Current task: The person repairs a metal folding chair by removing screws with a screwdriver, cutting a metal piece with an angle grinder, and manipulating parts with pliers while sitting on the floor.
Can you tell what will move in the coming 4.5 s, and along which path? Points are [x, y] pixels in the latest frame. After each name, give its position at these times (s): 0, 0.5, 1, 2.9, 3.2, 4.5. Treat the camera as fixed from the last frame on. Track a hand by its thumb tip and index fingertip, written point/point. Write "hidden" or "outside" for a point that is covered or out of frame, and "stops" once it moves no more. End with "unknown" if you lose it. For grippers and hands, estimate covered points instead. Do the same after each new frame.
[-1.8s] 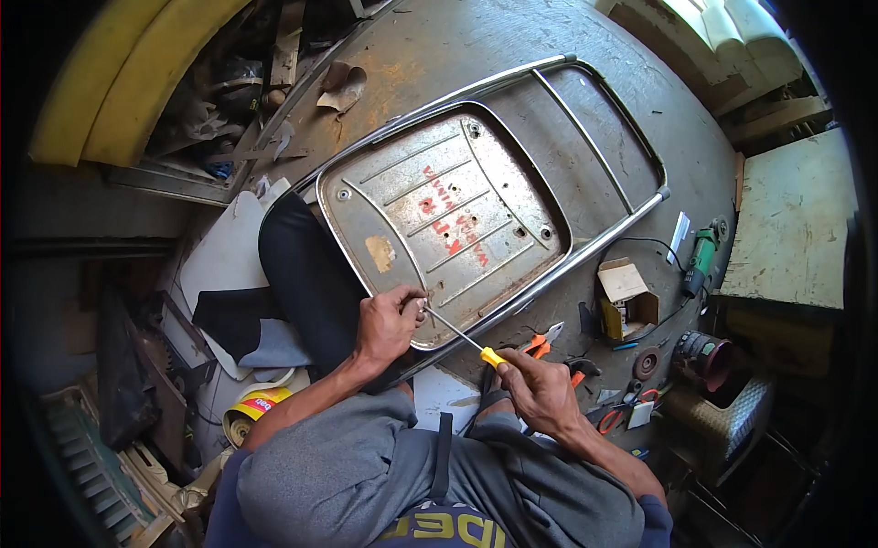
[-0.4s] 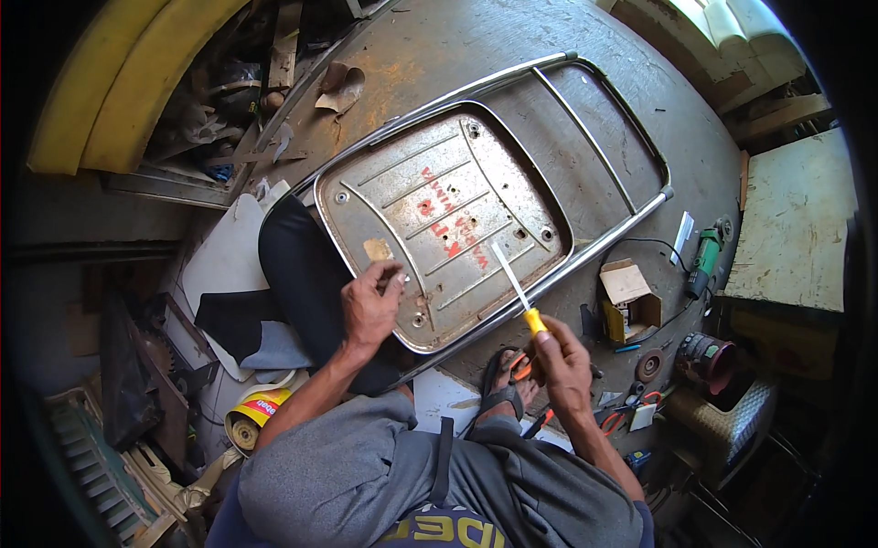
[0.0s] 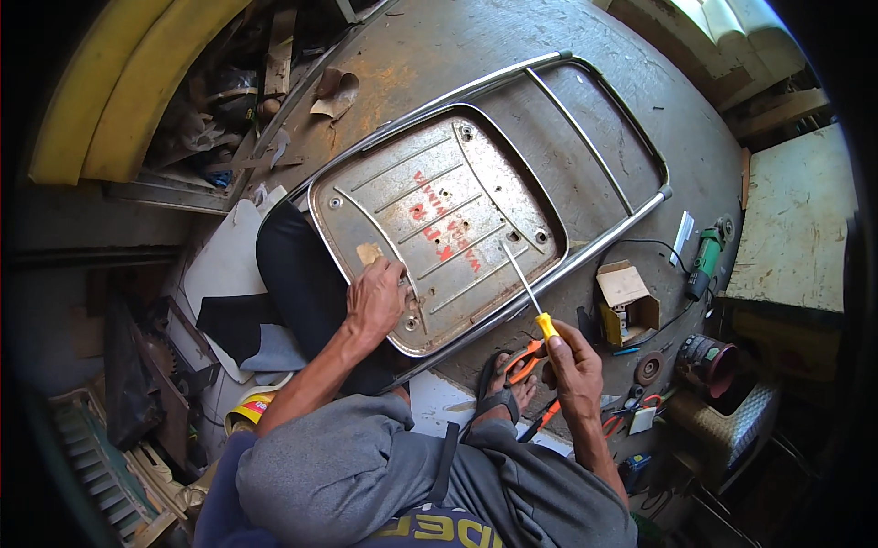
yellow-handled screwdriver: [543, 322] [492, 333] [487, 337] [486, 363] [454, 346] [426, 340]
small metal screw: [407, 273] [414, 262] [418, 269] [420, 326] [410, 324] [391, 321]
left hand: [404, 286]/[400, 276] [402, 261]/[416, 256] [407, 268]/[418, 263] [409, 333]/[416, 315] [414, 336]/[424, 318] [409, 332]/[426, 320]
right hand: [554, 340]/[547, 327] [506, 352]/[505, 330] [500, 353]/[496, 335] [500, 375]/[499, 359] [467, 367]/[477, 352] [437, 371]/[443, 349]

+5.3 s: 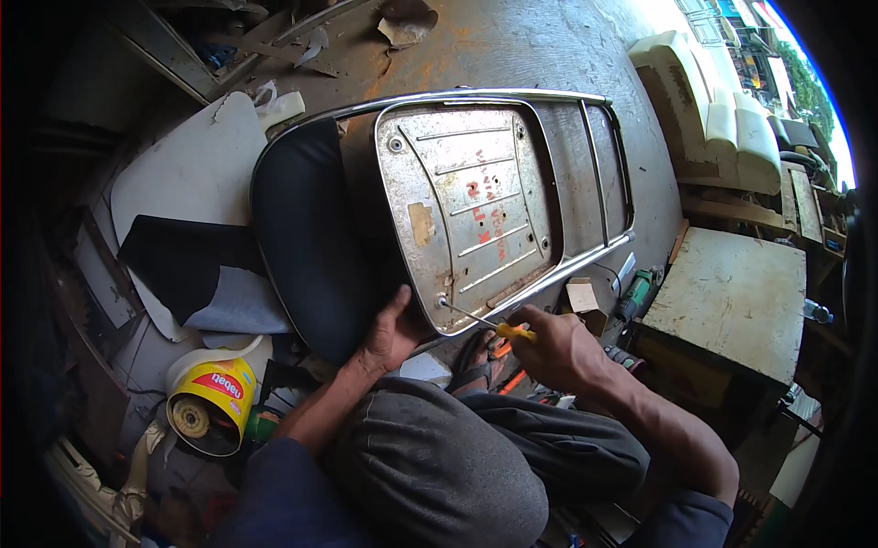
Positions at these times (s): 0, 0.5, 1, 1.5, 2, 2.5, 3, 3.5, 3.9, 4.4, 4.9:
yellow-handled screwdriver: [503, 330] [517, 305] [469, 306] [469, 309] [457, 335] [470, 326] [490, 328] [458, 319] [467, 316] [481, 312] [512, 324]
left hand: [412, 291]/[436, 283] [408, 289]/[430, 284] [404, 288]/[416, 281] [399, 280]/[413, 276] [395, 290]/[391, 272] [394, 286]/[381, 271] [402, 285]/[386, 270] [403, 288]/[388, 266] [396, 293]/[385, 266] [399, 288]/[411, 274] [412, 294]/[420, 278]
right hand: [518, 345]/[517, 321] [506, 317]/[511, 302] [461, 314]/[468, 308] [461, 320]/[465, 309] [460, 341]/[460, 327] [476, 340]/[473, 318] [518, 349]/[506, 320] [470, 359]/[481, 353] [446, 348]/[454, 354] [502, 322]/[507, 324] [532, 335]/[532, 332]

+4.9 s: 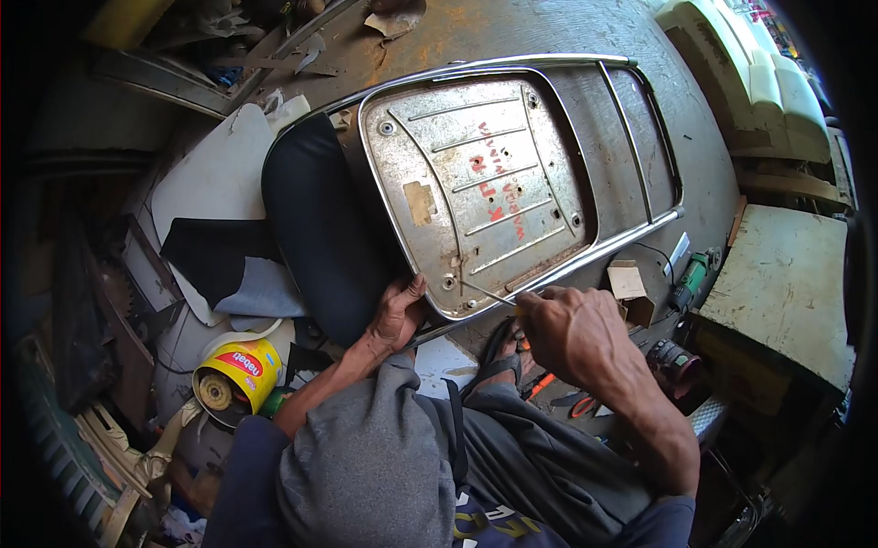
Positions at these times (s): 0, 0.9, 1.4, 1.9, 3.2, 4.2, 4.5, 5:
yellow-handled screwdriver: [516, 306] [499, 288] [515, 287] [476, 294] [463, 292] [463, 290] stops
left hand: [420, 277]/[435, 262] [420, 274]/[436, 260] [429, 287]/[437, 272] [426, 291]/[434, 270] [430, 292]/[439, 276] stops
right hand: [538, 319]/[540, 316] [527, 291]/[530, 293] [516, 296]/[524, 281] [474, 303]/[485, 302] [453, 299]/[459, 285] [461, 295]/[462, 283] [452, 298]/[462, 282] [452, 297]/[463, 279]

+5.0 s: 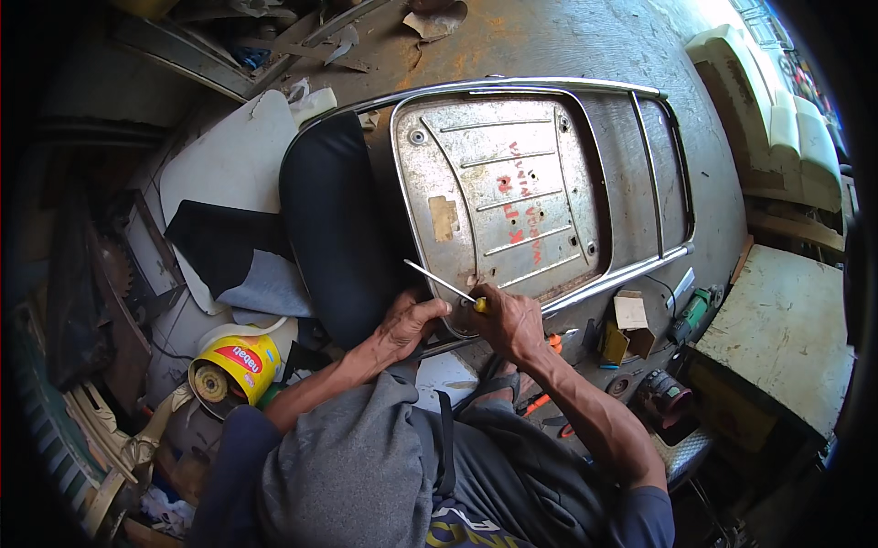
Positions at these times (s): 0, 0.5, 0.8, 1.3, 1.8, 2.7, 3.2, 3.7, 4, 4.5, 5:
yellow-handled screwdriver: [480, 304] [471, 310] [469, 309] [482, 293] [482, 295] [527, 326] [519, 339] [513, 336] [514, 337] [510, 338] [502, 342]
metal folding chair: [501, 200] [501, 200] [501, 200] [502, 202] [502, 202] [500, 203] [503, 202] [506, 203] [499, 204] [500, 202] [519, 209]
left hand: [448, 306]/[459, 285] [446, 308]/[456, 286] [446, 309]/[455, 290] [449, 308]/[460, 287] [449, 308]/[460, 291] [446, 307]/[455, 287] [450, 307]/[460, 287] [454, 303]/[469, 286] [454, 304]/[469, 288] [458, 304]/[472, 298] [468, 334]/[485, 317]
right hand: [464, 314]/[476, 297] [468, 315]/[477, 301] [467, 314]/[479, 303] [468, 301]/[478, 294] [469, 302]/[477, 294] [541, 358]/[536, 322] [541, 362]/[526, 333] [506, 364]/[517, 353] [523, 362]/[538, 336] [525, 357]/[533, 317] [517, 374]/[519, 336]

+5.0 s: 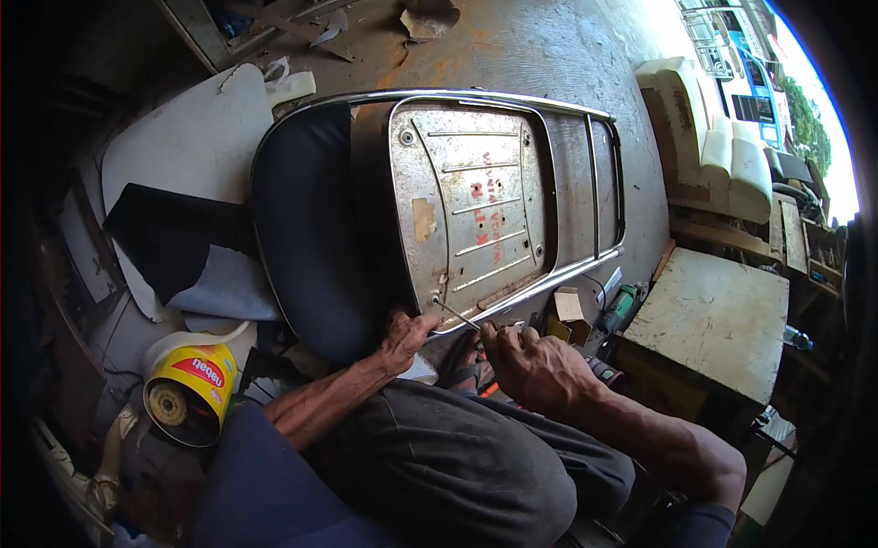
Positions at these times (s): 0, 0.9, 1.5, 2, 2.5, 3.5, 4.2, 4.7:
yellow-handled screwdriver: [481, 330] [478, 320] [473, 322] [482, 311] [473, 324] [470, 323] [487, 294] [389, 296]
metal folding chair: [475, 208] [469, 200] [465, 209] [461, 207] [455, 204] [458, 201] [457, 202] [450, 196]
left hand: [431, 327]/[442, 310] [426, 318]/[412, 306] [424, 317]/[420, 313] [421, 321]/[419, 312] [420, 304]/[419, 291] [416, 306]/[422, 299] [411, 306]/[417, 300] [386, 301]/[398, 285]
right hand: [500, 357]/[497, 323] [483, 322]/[491, 321] [489, 353]/[487, 319] [496, 336]/[493, 311] [477, 335]/[485, 320] [481, 357]/[478, 331] [493, 316]/[492, 287] [409, 305]/[411, 288]

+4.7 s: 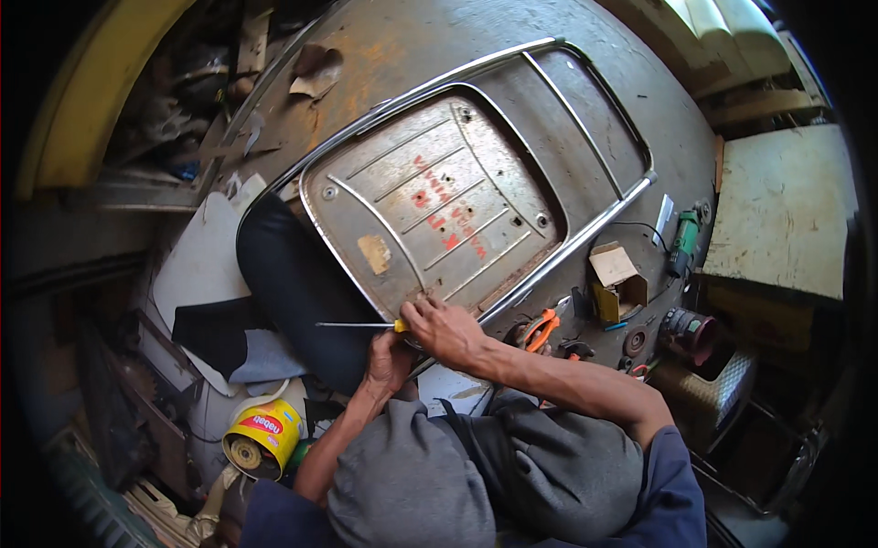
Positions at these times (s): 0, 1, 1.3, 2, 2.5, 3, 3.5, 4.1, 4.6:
yellow-handled screwdriver: [401, 326] [456, 266] [456, 264] [567, 315] [543, 382] stops
left hand: [398, 332]/[413, 313] [414, 334]/[418, 314] [414, 338]/[417, 313] [386, 334]/[390, 312] [392, 336]/[395, 310] [411, 337]/[416, 315] [427, 335]/[433, 311] stops
right hand: [416, 330]/[414, 314] [453, 284]/[462, 272] [450, 280]/[462, 273] [558, 311]/[559, 306] [582, 377]/[586, 374] [514, 333]/[514, 320] [443, 326]/[436, 317] [430, 319]/[433, 309] [440, 334]/[426, 313]

